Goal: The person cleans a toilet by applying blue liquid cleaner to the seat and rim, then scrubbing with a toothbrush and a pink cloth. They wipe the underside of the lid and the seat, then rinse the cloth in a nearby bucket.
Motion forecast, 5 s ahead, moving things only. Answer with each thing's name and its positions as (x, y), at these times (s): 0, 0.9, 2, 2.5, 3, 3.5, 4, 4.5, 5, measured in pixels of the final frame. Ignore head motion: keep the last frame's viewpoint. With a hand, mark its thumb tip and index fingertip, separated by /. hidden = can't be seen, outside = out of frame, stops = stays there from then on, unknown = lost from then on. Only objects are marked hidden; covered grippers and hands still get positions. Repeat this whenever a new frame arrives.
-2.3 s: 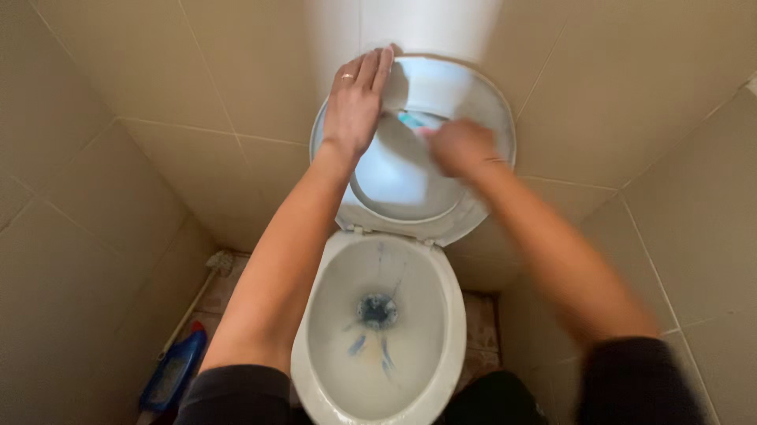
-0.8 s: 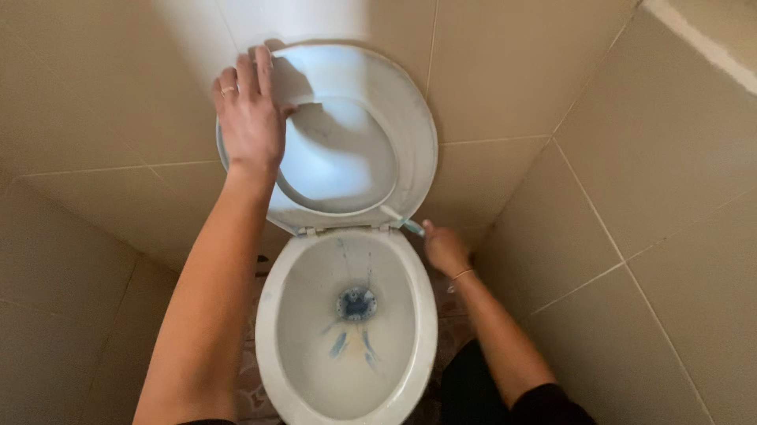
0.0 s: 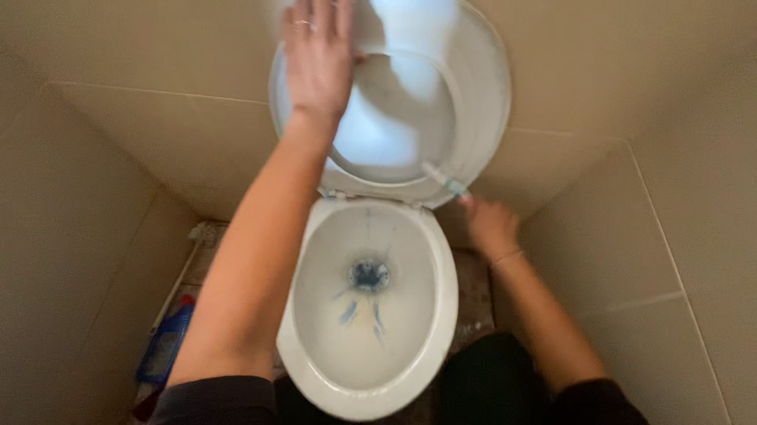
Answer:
white and teal toothbrush: (452, 185) (368, 174) (315, 114) (290, 99) (284, 124) (278, 144) (269, 157) (267, 186) (314, 187)
left hand: (358, 55)/outside (312, 85)/(284, 59) (321, 108)/(319, 101) (303, 98)/(297, 92) (298, 115)/(291, 108) (291, 125)/(286, 124) (289, 134)/(280, 136) (284, 164)/(277, 164) (297, 177)/(318, 181)
right hand: (458, 202)/(465, 212) (386, 195)/(389, 203) (393, 43)/outside (388, 35)/outside (405, 39)/outside (414, 44)/outside (412, 47)/outside (399, 46)/outside (340, 210)/(339, 188)

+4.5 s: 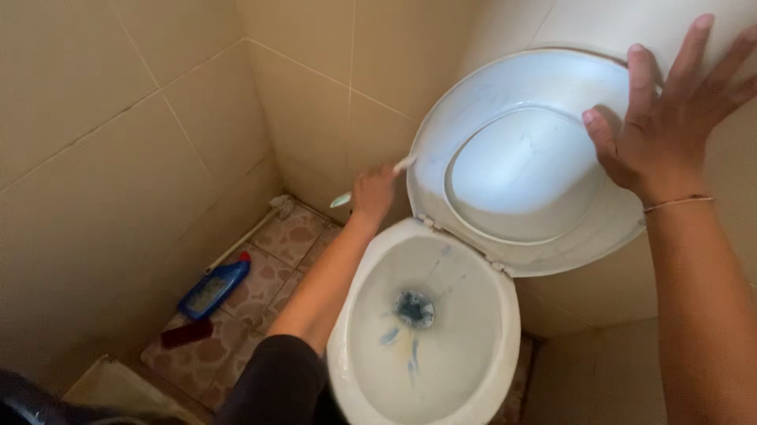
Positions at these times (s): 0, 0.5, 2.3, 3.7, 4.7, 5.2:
white and teal toothbrush: (373, 182) (426, 209) (477, 225) (504, 186) (580, 150) (513, 231)
white toilet seat: (530, 164) (546, 157) hidden (552, 158) (544, 159) (547, 155)
left hand: (398, 168)/(391, 165) (412, 188)/(429, 198) unknown
right hand: (597, 114)/(642, 67) (450, 238)/(455, 217) (481, 221)/(488, 228) (500, 178)/(519, 186) (548, 166)/(553, 180) (516, 231)/(520, 247)

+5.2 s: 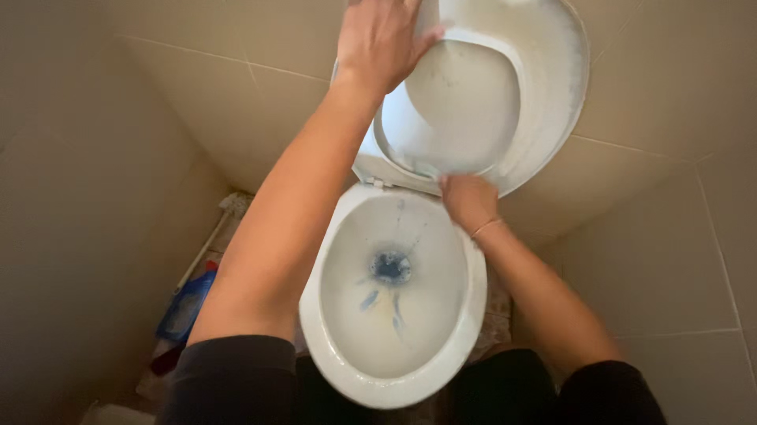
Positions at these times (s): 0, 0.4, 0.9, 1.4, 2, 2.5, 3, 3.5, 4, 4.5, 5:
white and teal toothbrush: (433, 175) (408, 182) (470, 171) (495, 201) outside outside hidden hidden hidden hidden hidden
white toilet seat: (459, 92) (463, 101) (469, 113) (478, 136) (450, 133) (423, 206) (420, 279) (433, 256) (398, 299) stops
white toilet lid: (451, 106) (451, 106) (451, 106) (451, 106) (451, 106) (451, 106) (467, 121) (470, 180) (411, 284) stops
right hand: (448, 175)/(459, 189) (438, 208)/(442, 216) (477, 197)/(482, 198) (492, 222)/(493, 228) (734, 334)/(724, 331) outside (547, 65)/(557, 20) (481, 236)/(465, 213) outside outside outside

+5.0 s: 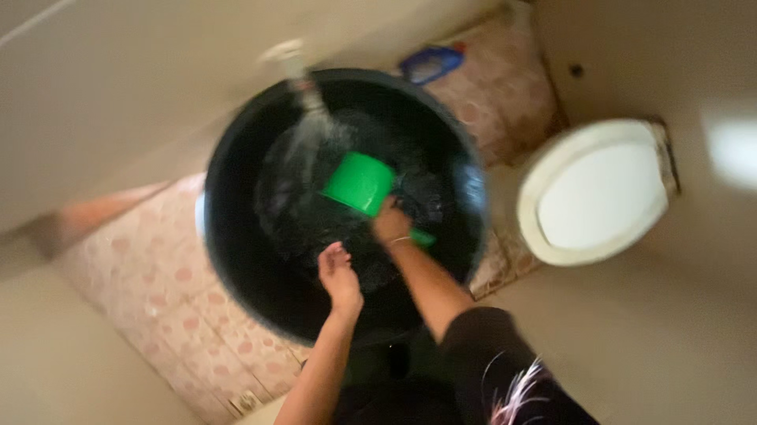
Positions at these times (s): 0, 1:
green plastic water dipper: (361, 185) (654, 233)
left hand: (340, 249)/(340, 245) (565, 235)/(574, 244)
right hand: (381, 212)/(394, 197) (617, 260)/(609, 260)

